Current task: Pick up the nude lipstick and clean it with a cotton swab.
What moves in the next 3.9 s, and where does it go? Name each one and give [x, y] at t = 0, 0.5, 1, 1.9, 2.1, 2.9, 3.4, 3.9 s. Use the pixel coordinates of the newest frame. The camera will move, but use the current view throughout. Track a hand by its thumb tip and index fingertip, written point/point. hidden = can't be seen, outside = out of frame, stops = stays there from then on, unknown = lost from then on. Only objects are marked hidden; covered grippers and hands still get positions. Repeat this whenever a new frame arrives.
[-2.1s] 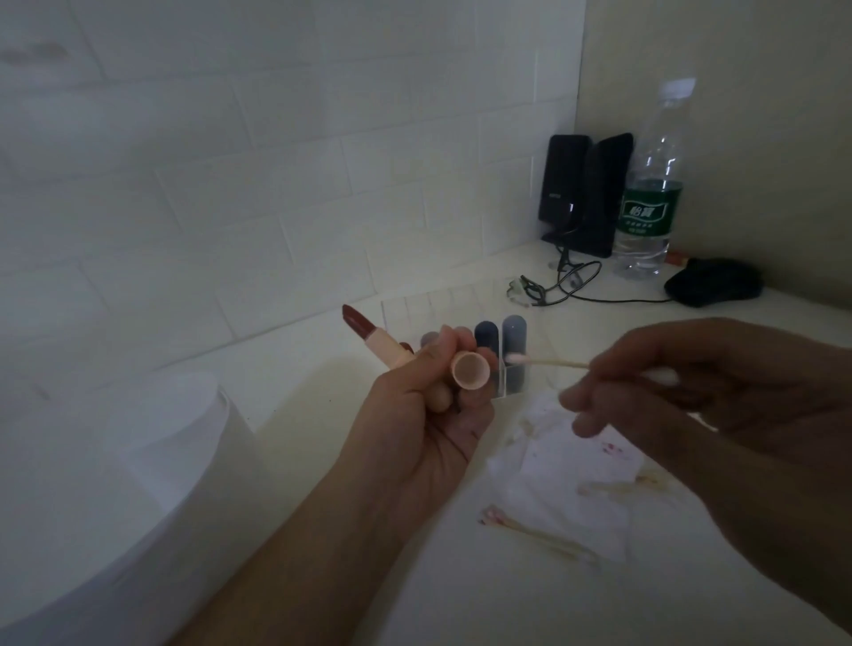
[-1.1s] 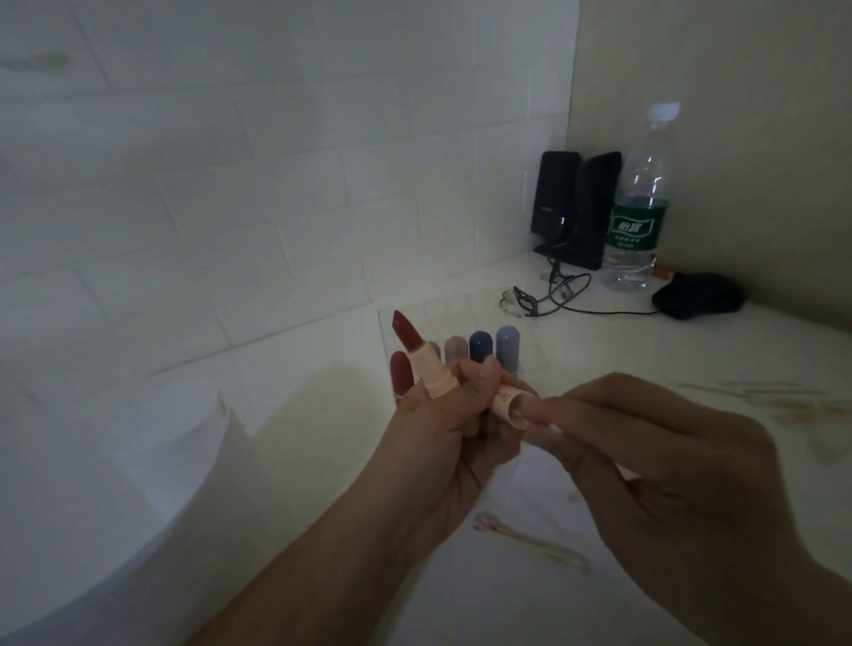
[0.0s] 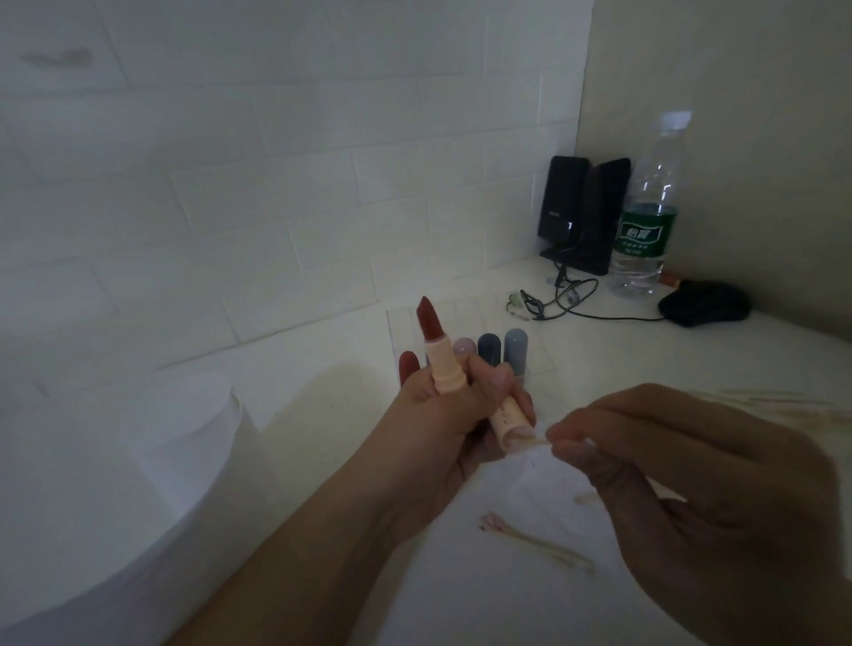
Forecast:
nude lipstick tube with red bullet: hidden hidden hidden [444, 375] [414, 360] [422, 368] [452, 379] [465, 387]
nude lipstick cap: hidden hidden hidden [515, 415] [490, 387] [486, 393] [517, 413] [528, 420]
wooden cotton swab: hidden hidden hidden [574, 427] [546, 427] [547, 427] [561, 420] [569, 434]

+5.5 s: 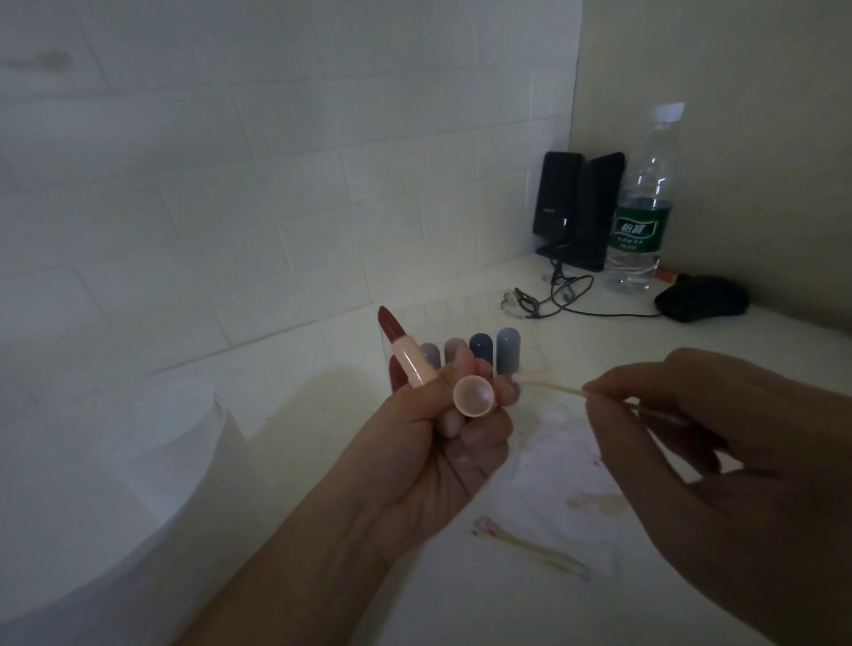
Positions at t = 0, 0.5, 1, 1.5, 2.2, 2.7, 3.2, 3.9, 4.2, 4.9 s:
nude lipstick tube with red bullet: hidden hidden hidden [411, 368] [442, 381] [445, 386] [426, 377] [457, 393] [460, 390] [527, 375]
nude lipstick cap: hidden hidden hidden [488, 378] [508, 417] [512, 424] [500, 400] [535, 412] [666, 358] [633, 383]
wooden cotton swab: hidden hidden hidden [583, 380] [582, 414] [581, 394] [656, 390] hidden hidden hidden

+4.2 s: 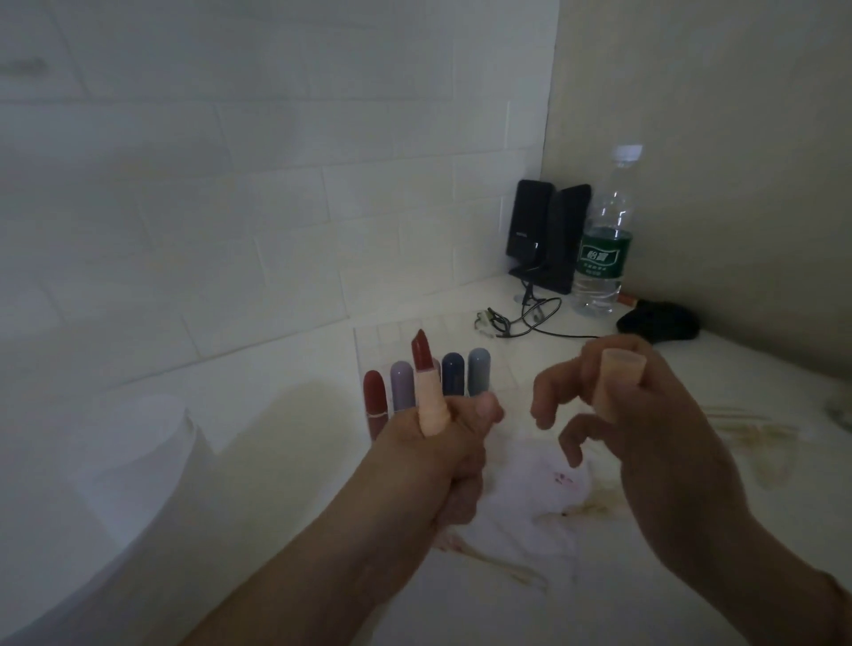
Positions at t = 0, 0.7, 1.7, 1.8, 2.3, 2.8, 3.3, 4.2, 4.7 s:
nude lipstick tube with red bullet: [431, 409] [493, 397] [487, 402] [491, 403] [489, 407] [487, 395] [461, 375] [485, 413] [530, 367]
nude lipstick cap: [618, 382] [589, 405] [591, 406] [585, 408] [581, 398] [599, 404] [561, 382] [545, 409] [558, 337]
left hand: [498, 396]/[507, 424] [488, 369]/[520, 379] [487, 389]/[503, 388] [483, 395]/[503, 387] [499, 394]/[501, 383] [492, 380]/[505, 371] [474, 381]/[457, 356] [490, 410]/[483, 402] [408, 383]/[368, 327]
right hand: [592, 367]/[576, 389] [470, 455]/[539, 406] [482, 455]/[532, 417] [477, 448]/[527, 428] [524, 405]/[539, 402] [494, 436]/[553, 402] [544, 378]/[540, 380] [528, 439]/[518, 377] [550, 355]/[581, 301]

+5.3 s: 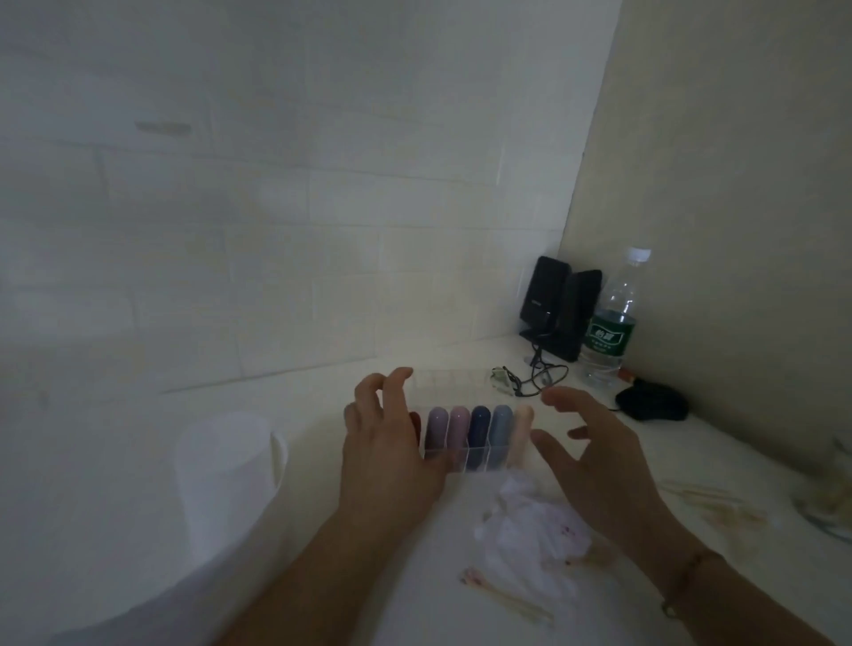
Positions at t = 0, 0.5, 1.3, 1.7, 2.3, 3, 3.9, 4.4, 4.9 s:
stained white tissue: [530, 542] [530, 542] [562, 535] [549, 527] [576, 559] [569, 506] [483, 499] [684, 461] hidden
pair of red-stained cotton swabs: [507, 598] [507, 598] [507, 598] [507, 598] [507, 598] [507, 598] [528, 599] outside hidden
bunch of used cotton swabs: [586, 559] [586, 559] [586, 559] [584, 550] [597, 558] [558, 548] [483, 448] [675, 428] outside
small white tissue scrap: hidden [594, 493] [588, 477] [592, 470] [608, 484] [557, 447] hidden hidden hidden

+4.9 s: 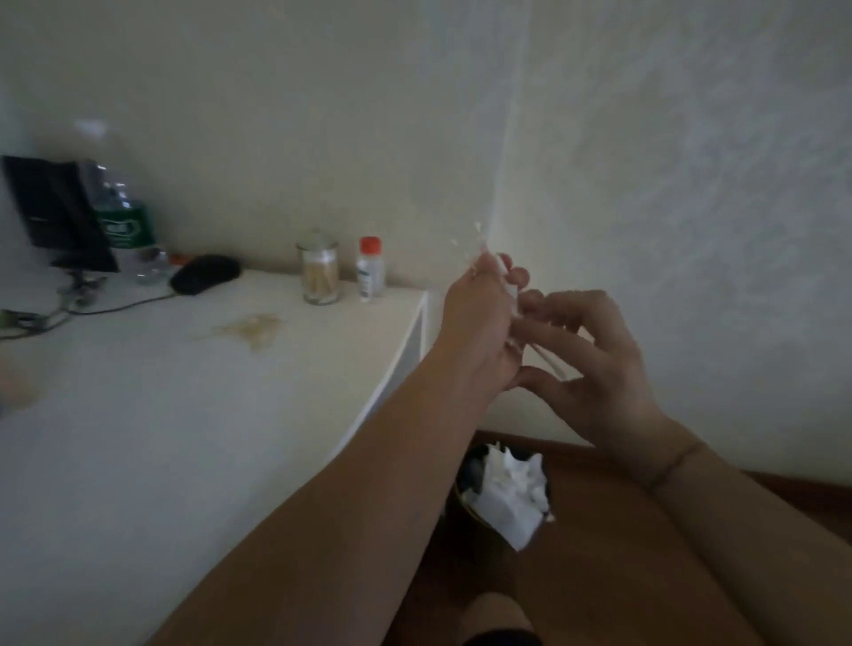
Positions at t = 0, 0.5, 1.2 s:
stained white tissue: [507, 293] [528, 410] [520, 463]
bunch of used cotton swabs: [477, 250] [517, 402] [514, 449]
left hand: [491, 256]/[510, 267] [530, 404]/[547, 412] [521, 463]/[501, 454]
right hand: [503, 359]/[511, 315] [543, 416]/[528, 414] [533, 482]/[525, 465]

